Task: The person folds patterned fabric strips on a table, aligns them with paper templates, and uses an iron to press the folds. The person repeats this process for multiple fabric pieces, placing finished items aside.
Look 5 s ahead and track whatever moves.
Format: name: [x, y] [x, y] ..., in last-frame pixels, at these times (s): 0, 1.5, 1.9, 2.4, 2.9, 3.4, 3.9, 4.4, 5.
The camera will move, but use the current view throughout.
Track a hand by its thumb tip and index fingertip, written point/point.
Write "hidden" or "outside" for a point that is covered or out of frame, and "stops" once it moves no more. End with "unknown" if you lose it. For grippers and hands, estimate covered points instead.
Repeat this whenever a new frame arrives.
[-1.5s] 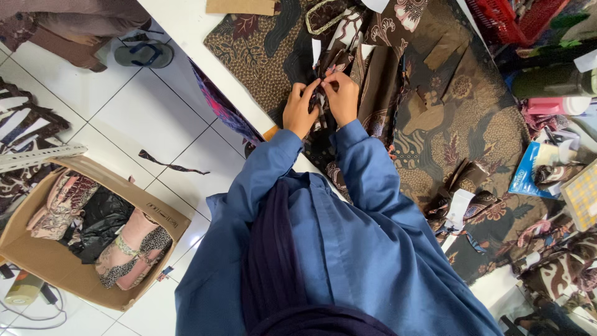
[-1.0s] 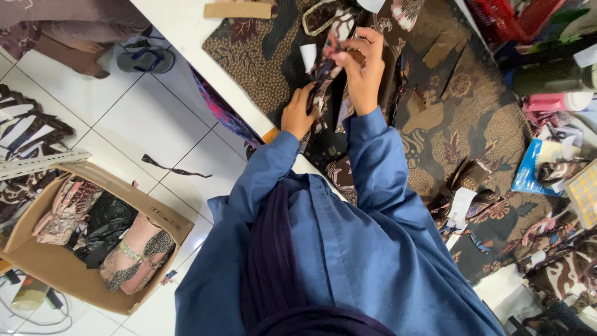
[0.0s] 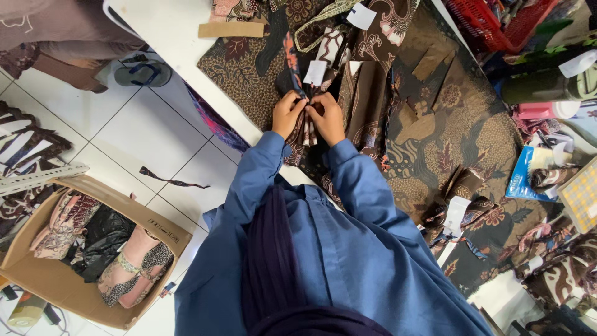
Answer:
brown and white batik fabric roll: [315, 93] [307, 105] [306, 97] [296, 96] [296, 93] [296, 93] [294, 91] [308, 83] [308, 83]
blue and orange fabric tie with tag: [297, 75] [302, 102] [303, 100] [352, 113] [359, 103] stops
small pink and white folded fabric piece: hidden hidden hidden hidden [303, 99] [313, 92] [323, 101] [424, 155] [417, 166]
dark brown folded fabric strip: hidden hidden hidden hidden hidden [292, 91] [298, 93] [296, 98] [268, 81]
left hand: [305, 101]/[303, 99] [299, 107]/[297, 103] [284, 94]/[285, 93] [264, 95]/[245, 88] [300, 117]/[295, 110] [300, 121]/[294, 114] [295, 118]/[291, 113] [288, 114]/[285, 114] [277, 109]/[270, 94]
right hand: [309, 110]/[314, 104] [315, 119]/[315, 113] [316, 113]/[320, 119] [368, 119]/[372, 122] [320, 119]/[327, 116] [307, 118]/[310, 111] [324, 119]/[326, 113] [418, 170]/[419, 167] [381, 164]/[391, 156]

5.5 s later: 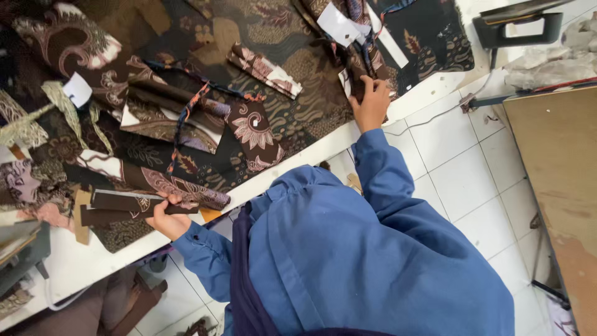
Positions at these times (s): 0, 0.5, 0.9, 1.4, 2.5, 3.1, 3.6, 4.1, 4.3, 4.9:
dark brown folded fabric strip: [135, 204] [234, 147] [287, 131] [340, 104] [345, 107] [351, 98] [355, 71] [383, 75] [367, 61] [391, 76]
brown and purple batik fabric roll: [368, 37] [368, 37] [388, 51] [388, 53] [384, 71] [390, 68] [379, 72] [395, 47] [388, 61] [396, 69]
dark blue fabric tie with tag: hidden [366, 55] [386, 39] [395, 63] [394, 62] [391, 73] [375, 76] [381, 72] stops
brown batik roll with long tag: [345, 42] [361, 66] [389, 48] stops
left hand: [164, 202]/[149, 192] [251, 152]/[249, 148] [295, 134]/[297, 130] [356, 113]/[356, 109] [357, 111]/[363, 115] [362, 106]/[365, 103] [371, 85]/[366, 78] [379, 97]/[368, 83] [386, 84]/[370, 81] [389, 95]/[380, 83]
right hand: [352, 99]/[361, 80] [361, 108]/[369, 95] [389, 75]/[386, 61] [391, 99]/[392, 76] [390, 99]/[388, 71] [385, 86]/[391, 80] [378, 88]/[382, 84] [399, 60]/[399, 58] [387, 69]/[392, 68] [399, 69]/[399, 63]

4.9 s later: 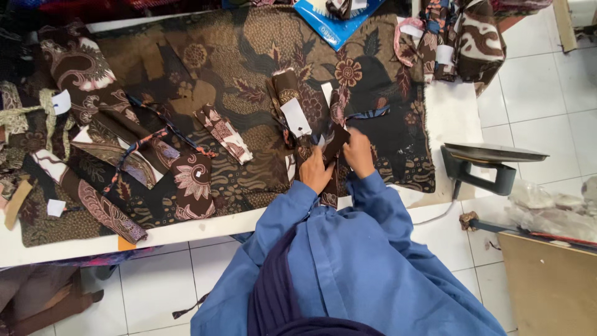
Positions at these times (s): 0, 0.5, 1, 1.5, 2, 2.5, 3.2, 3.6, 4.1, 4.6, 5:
dark brown folded fabric strip: [334, 145] [345, 153] [343, 149] [327, 137] [339, 144] [291, 125] [335, 143] [339, 157] hidden hidden hidden
brown and purple batik fabric roll: [336, 140] [332, 141] [333, 143] [330, 143] [336, 141] [334, 147] [333, 140] [333, 142] [328, 142] stops
dark blue fabric tie with tag: [320, 141] [328, 142] [326, 140] [337, 152] [332, 164] [313, 134] [309, 127] [308, 128] [307, 130] [316, 150] [316, 144]
left hand: [331, 162]/[321, 150] [321, 163]/[327, 152] [321, 162]/[324, 149] [315, 155]/[313, 144] [326, 158]/[323, 145] [309, 143]/[300, 135] [333, 159]/[337, 156] [327, 163]/[324, 157] [330, 161]/[323, 161] [307, 150]/[305, 146] [316, 151]/[313, 150]
right hand: [344, 140]/[343, 134] [340, 158]/[337, 150] [334, 162]/[339, 155] [334, 159]/[341, 158] [338, 162]/[341, 157] [342, 171]/[349, 169] [343, 168]/[345, 153] [343, 169]/[347, 155] [336, 169]/[340, 153] [323, 172]/[325, 154] [337, 171]/[339, 168]

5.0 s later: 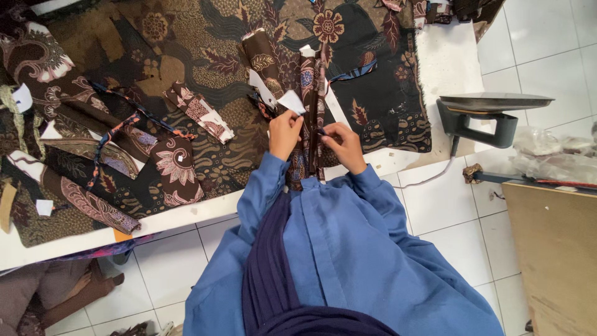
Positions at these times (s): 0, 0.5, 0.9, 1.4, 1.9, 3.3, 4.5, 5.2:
brown and purple batik fabric roll: [312, 112] [319, 112] [317, 111] [317, 108] [319, 107] [328, 89] [330, 64] [328, 70]
dark blue fabric tie with tag: [300, 112] [311, 120] [312, 111] [307, 112] [311, 114] [305, 101] [326, 88] [316, 89]
left hand: [301, 119]/[298, 119] [315, 133]/[316, 128] [314, 119]/[307, 116] [310, 122]/[312, 117] [307, 120]/[312, 117] [326, 124]/[322, 110] [323, 93]/[326, 94] [304, 87]/[306, 87]
right hand: [325, 139]/[327, 136] [313, 120]/[317, 117] [315, 133]/[315, 120] [313, 122]/[319, 119] [316, 135]/[320, 124] [318, 115]/[312, 100] [320, 103]/[322, 101] [323, 98]/[328, 97]

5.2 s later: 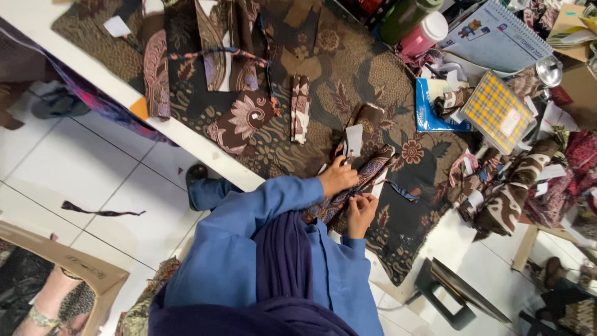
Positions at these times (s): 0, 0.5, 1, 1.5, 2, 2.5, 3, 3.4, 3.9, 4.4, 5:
brown and white batik fabric roll: [155, 58] [155, 58] [155, 58] [115, 67] [133, 67] [141, 73] [148, 80] [134, 74] [111, 73] [91, 68] [115, 72]
blue and orange fabric tie with tag: [216, 51] [216, 51] [216, 51] [216, 51] [216, 51] [216, 51] [216, 51] [216, 51] [216, 51] [157, 60] [156, 49]
small pink and white folded fabric piece: [299, 108] [287, 85] [222, 117] [109, 92] [111, 82] [106, 79] [126, 73] [91, 69] hidden hidden hidden
brown and purple batik fabric roll: [356, 185] [342, 161] stops
dark blue fabric tie with tag: [354, 189] [348, 165] hidden hidden hidden hidden hidden hidden hidden hidden hidden
left hand: [349, 181]/[351, 182] [300, 101]/[296, 89] [246, 124]/[255, 120] [129, 104]/[136, 102] [142, 96]/[141, 92] [137, 92]/[135, 88] [144, 93]/[139, 83] [114, 83]/[115, 89] [111, 86]/[109, 81] [69, 68]/[61, 57] [134, 91]/[125, 87]
right hand: [353, 198]/[356, 201] [358, 192]/[367, 189] [287, 104]/[296, 95] [108, 101]/[127, 86] [132, 97]/[137, 83] [155, 93]/[155, 77] [163, 103]/[158, 79] [165, 101]/[167, 73] [100, 105]/[96, 86] [138, 83]/[135, 76] [120, 75]/[103, 68]

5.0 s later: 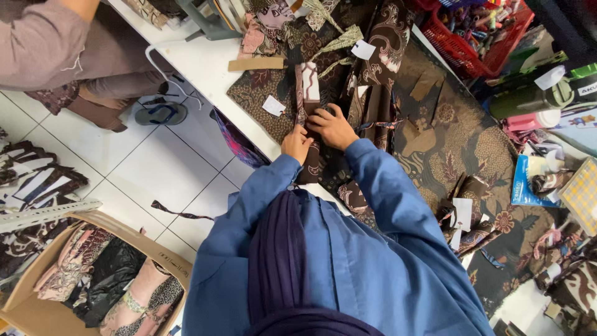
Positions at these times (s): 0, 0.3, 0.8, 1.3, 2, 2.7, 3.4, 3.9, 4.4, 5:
brown and white batik fabric roll: [309, 123] [300, 127] [294, 129] [291, 131] [318, 131] [317, 149] [328, 136] [327, 135] [323, 134] [315, 137]
blue and orange fabric tie with tag: [373, 124] [373, 124] [373, 124] [362, 129] [356, 139] [340, 91] [328, 114] [316, 127] [313, 128] [312, 142]
left hand: [311, 139]/[304, 133] [290, 130]/[285, 132] [287, 143]/[285, 139] [276, 116]/[268, 105] [318, 139]/[321, 131] [320, 135]/[321, 128] [323, 137]/[322, 128] [314, 138]/[316, 134] [310, 136]/[309, 134] [303, 122]/[301, 123]
right hand: [320, 133]/[308, 123] [309, 134]/[307, 129] [294, 133]/[284, 113] [284, 133]/[281, 106] [337, 148]/[343, 143] [322, 118]/[320, 104] [333, 126]/[338, 122] [308, 141]/[319, 142] [320, 139]/[323, 128] [321, 163]/[327, 164]

